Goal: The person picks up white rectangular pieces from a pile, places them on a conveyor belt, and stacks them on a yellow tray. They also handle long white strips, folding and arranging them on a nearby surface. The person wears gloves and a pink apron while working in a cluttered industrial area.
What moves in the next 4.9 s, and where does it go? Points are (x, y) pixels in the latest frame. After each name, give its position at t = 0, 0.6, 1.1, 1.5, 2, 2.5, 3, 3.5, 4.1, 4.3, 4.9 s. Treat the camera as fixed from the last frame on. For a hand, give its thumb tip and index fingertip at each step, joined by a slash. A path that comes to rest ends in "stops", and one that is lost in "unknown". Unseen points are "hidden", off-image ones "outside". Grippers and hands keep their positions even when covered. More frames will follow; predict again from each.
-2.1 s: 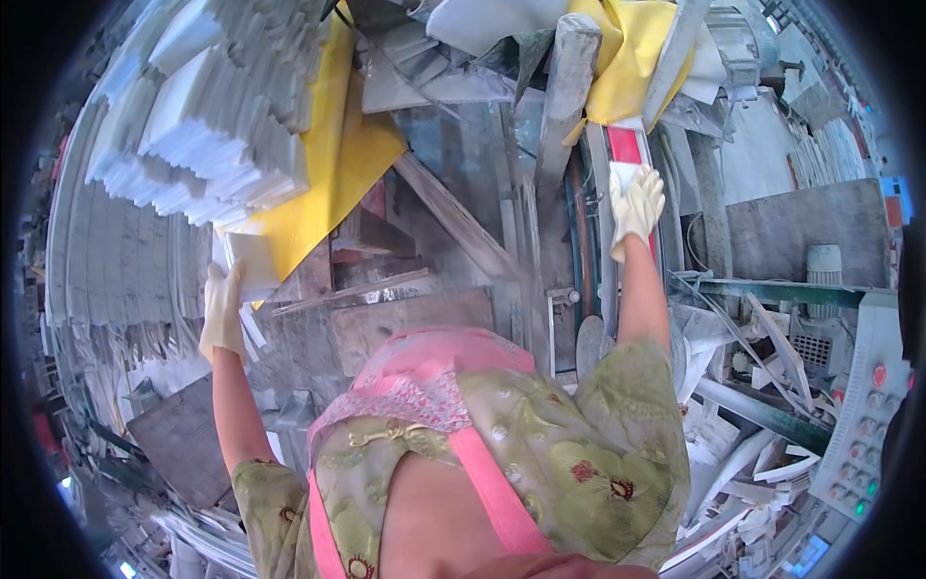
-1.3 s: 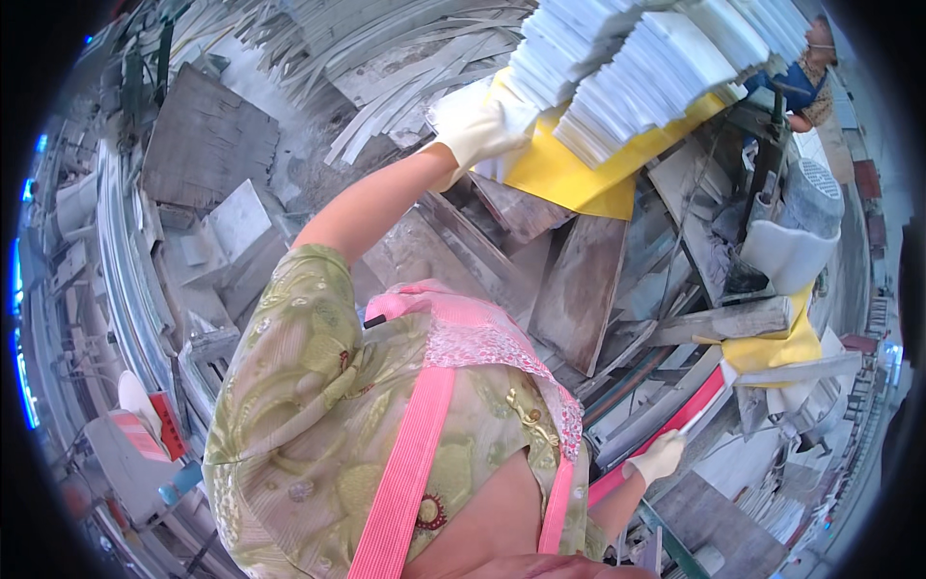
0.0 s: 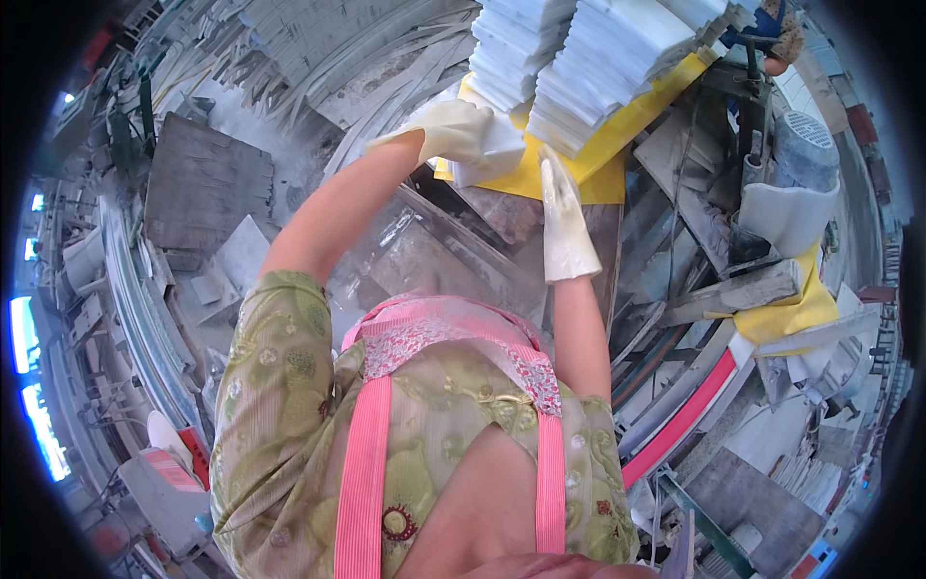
small stack of white marble pieces: (491, 149) (501, 156) (490, 157) (498, 177) (513, 210) (416, 97) (403, 146) (424, 131) outside stops
left hand: (483, 164)/(473, 124) (502, 191)/(448, 131) (493, 187)/(467, 150) (477, 194)/(475, 136) (310, 170)/(313, 171) (276, 118)/(279, 121) (295, 83)/(301, 86) (330, 51)/(334, 54) (379, 47)/(382, 38) stops
right hand: (536, 172)/(544, 149) (524, 151)/(524, 139) (497, 170)/(475, 105) (501, 180)/(493, 145) (477, 218)/(508, 179) (384, 98)/(413, 69) (370, 128)/(399, 120) (399, 108)/(429, 104) outside stops

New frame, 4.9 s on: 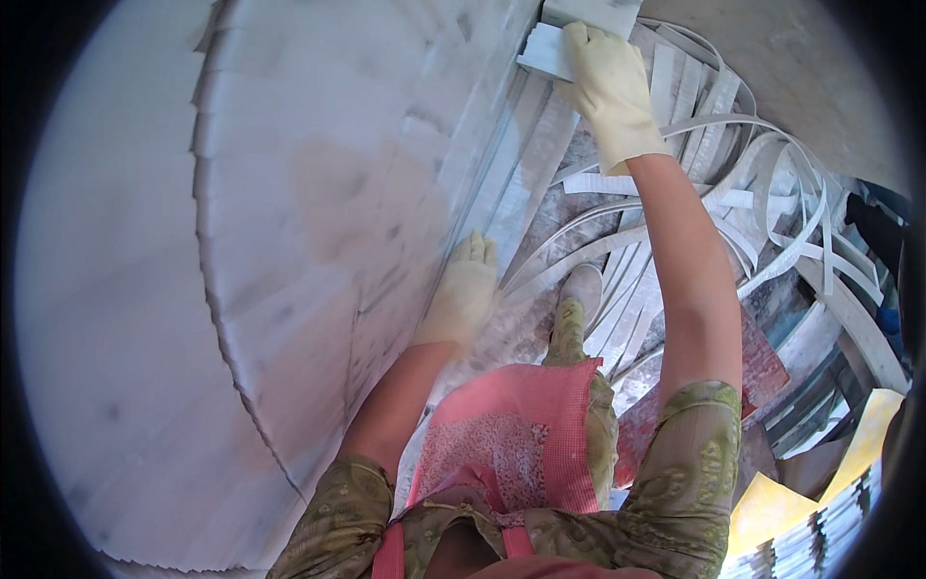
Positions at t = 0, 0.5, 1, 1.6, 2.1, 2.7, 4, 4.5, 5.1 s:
small stack of white marble pieces: (550, 51) (551, 44) (545, 44) (536, 44) (550, 55) (575, 64) stops
left hand: (496, 289)/(485, 239) (494, 295)/(484, 245) (496, 295)/(484, 242) (496, 289)/(485, 242) (498, 283)/(487, 239) (507, 266)/(491, 226) (484, 331)/(485, 305) (445, 393)/(443, 375) (580, 208)/(554, 143)
right hand: (567, 75)/(577, 44) (569, 55)/outside unknown

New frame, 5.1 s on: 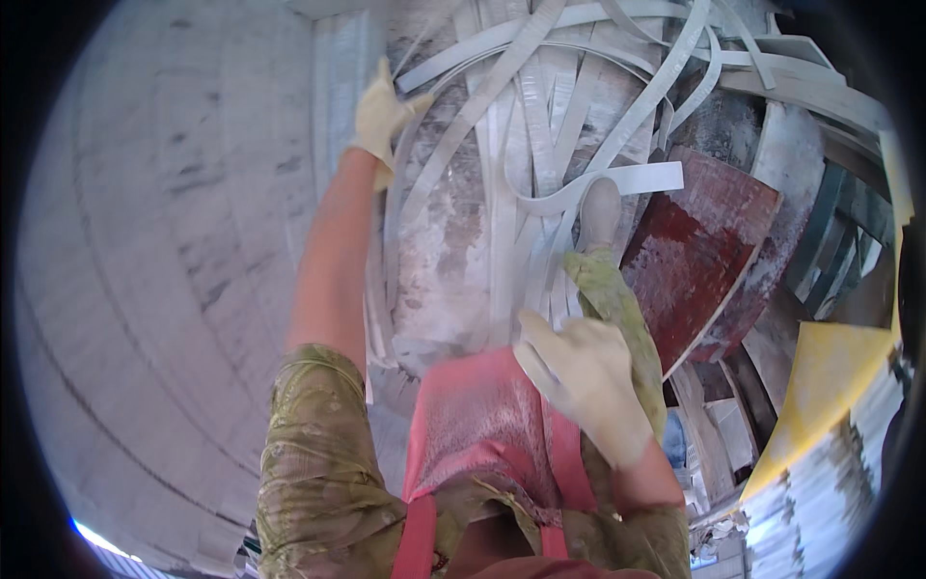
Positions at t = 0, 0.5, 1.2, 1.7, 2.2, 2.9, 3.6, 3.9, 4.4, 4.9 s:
bundle of long white strips: (470, 80) (510, 92) (450, 89) (515, 161) (517, 163) (476, 159) (404, 335) (408, 470) hidden hidden
thin curved white strip: hidden hidden hidden (659, 151) (669, 217) (609, 150) (645, 190) (617, 288) (480, 546) outside
left hand: (426, 101)/(380, 62) (506, 137)/(473, 95) (443, 121)/(428, 79) (494, 225)/(475, 184) (495, 232)/(467, 171) (465, 224)/(460, 189) (376, 402)/(371, 363) (372, 487)/(357, 467) unknown
right hand: (528, 351)/(529, 325) (539, 342)/(543, 302) (589, 187)/(608, 180) (590, 207)/(601, 213) (534, 183)/(523, 192) (541, 201)/(526, 191) (509, 237)/(486, 221) (481, 317)/(399, 276) unknown

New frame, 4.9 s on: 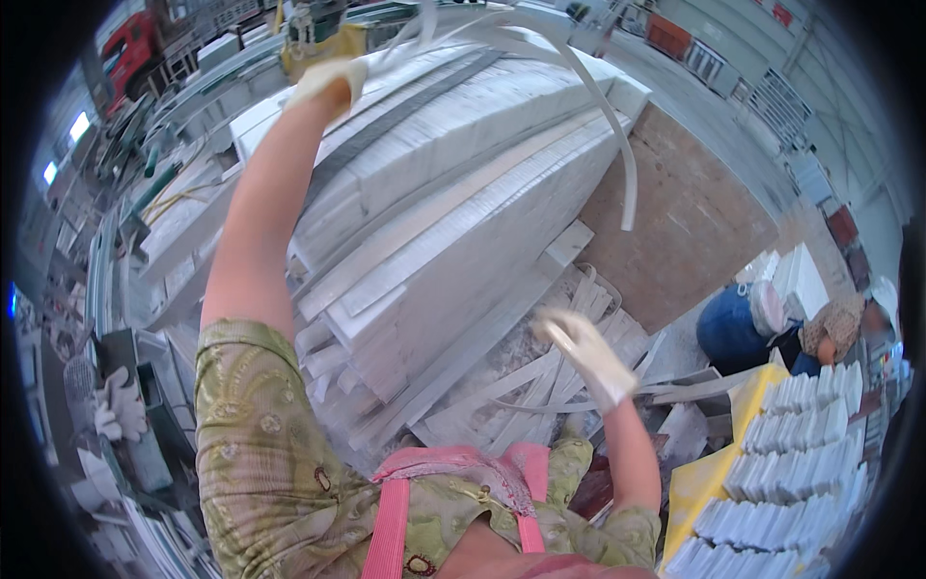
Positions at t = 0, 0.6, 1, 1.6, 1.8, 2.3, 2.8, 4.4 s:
bundle of long white strips: (427, 32) (282, 82) (821, 246) (227, 157) (410, 56) (290, 93) (387, 77) hidden
left hand: (353, 77)/(355, 69) outside outside outside (339, 75)/(345, 66) outside (344, 100)/(336, 91) unknown
right hand: (544, 333)/(540, 316) (754, 161)/(647, 73) (832, 296)/(811, 235) outside (490, 155)/(494, 163) (674, 387)/(662, 382) (650, 408)/(635, 402) (638, 385)/(625, 377)

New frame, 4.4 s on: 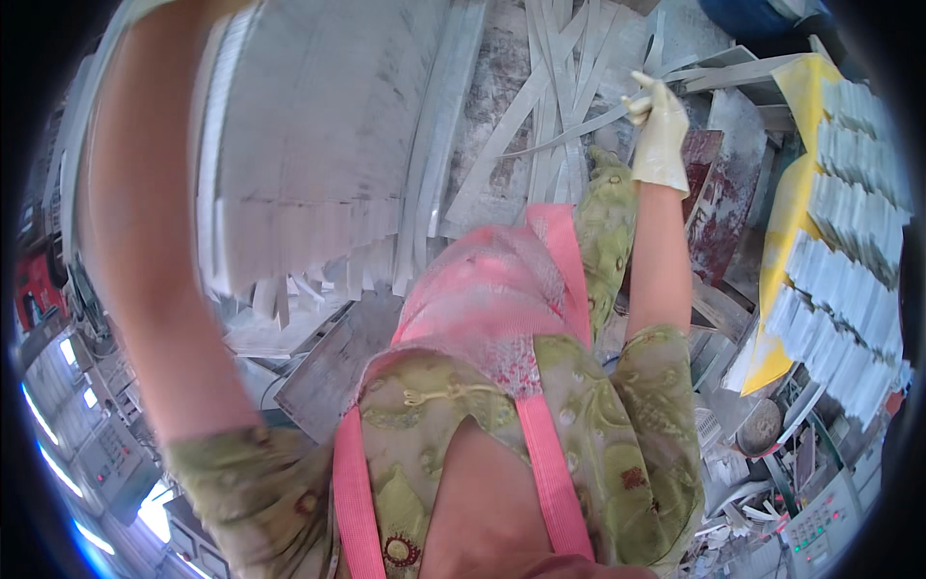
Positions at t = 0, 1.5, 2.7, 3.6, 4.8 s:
pair of long white strips: hidden (564, 93) (516, 91) (571, 61) (474, 153)
right hand: (658, 85)/(634, 78) (576, 81)/(585, 80) (513, 67)/(511, 69) (577, 6)/(564, 13) (468, 159)/(470, 166)

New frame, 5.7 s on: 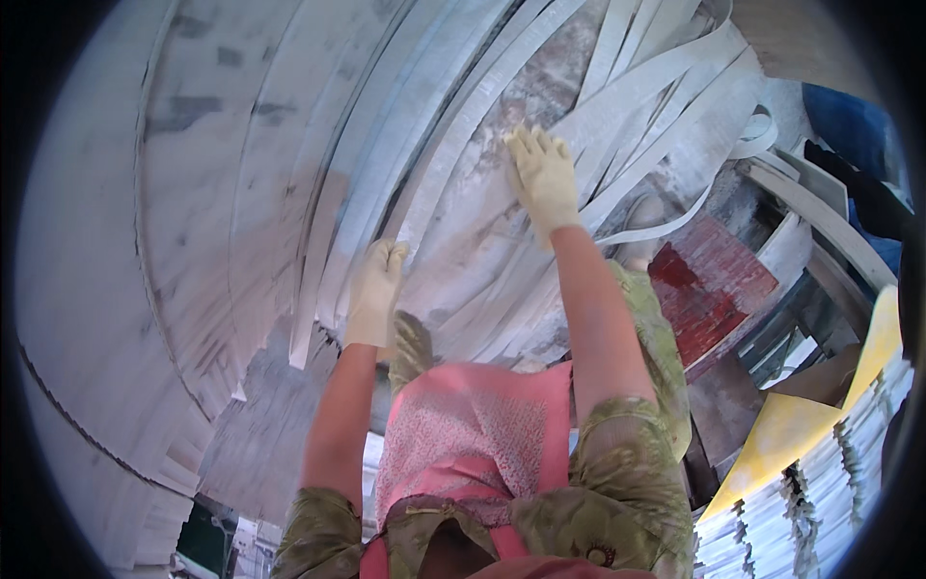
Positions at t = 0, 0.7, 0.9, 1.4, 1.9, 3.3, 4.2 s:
pair of long white strips: (441, 152) (479, 120) (478, 121) (472, 130) (428, 211) (428, 184) (440, 151)
loose bunch of flat white strips: (600, 145) (640, 131) (646, 135) (632, 148) (601, 187) stops
left hand: (402, 250)/(399, 251) (460, 179)/(459, 184) (454, 183)/(449, 187) (461, 180)/(441, 174) (395, 333)/(394, 327) (431, 234)/(413, 205) (421, 240)/(410, 207)
right hand: (513, 162)/(510, 138) (577, 148)/(579, 141) (580, 156)/(583, 145) (554, 158)/(560, 128) (527, 216)/(519, 193) (449, 196)/(428, 169) (454, 131)/(449, 105)

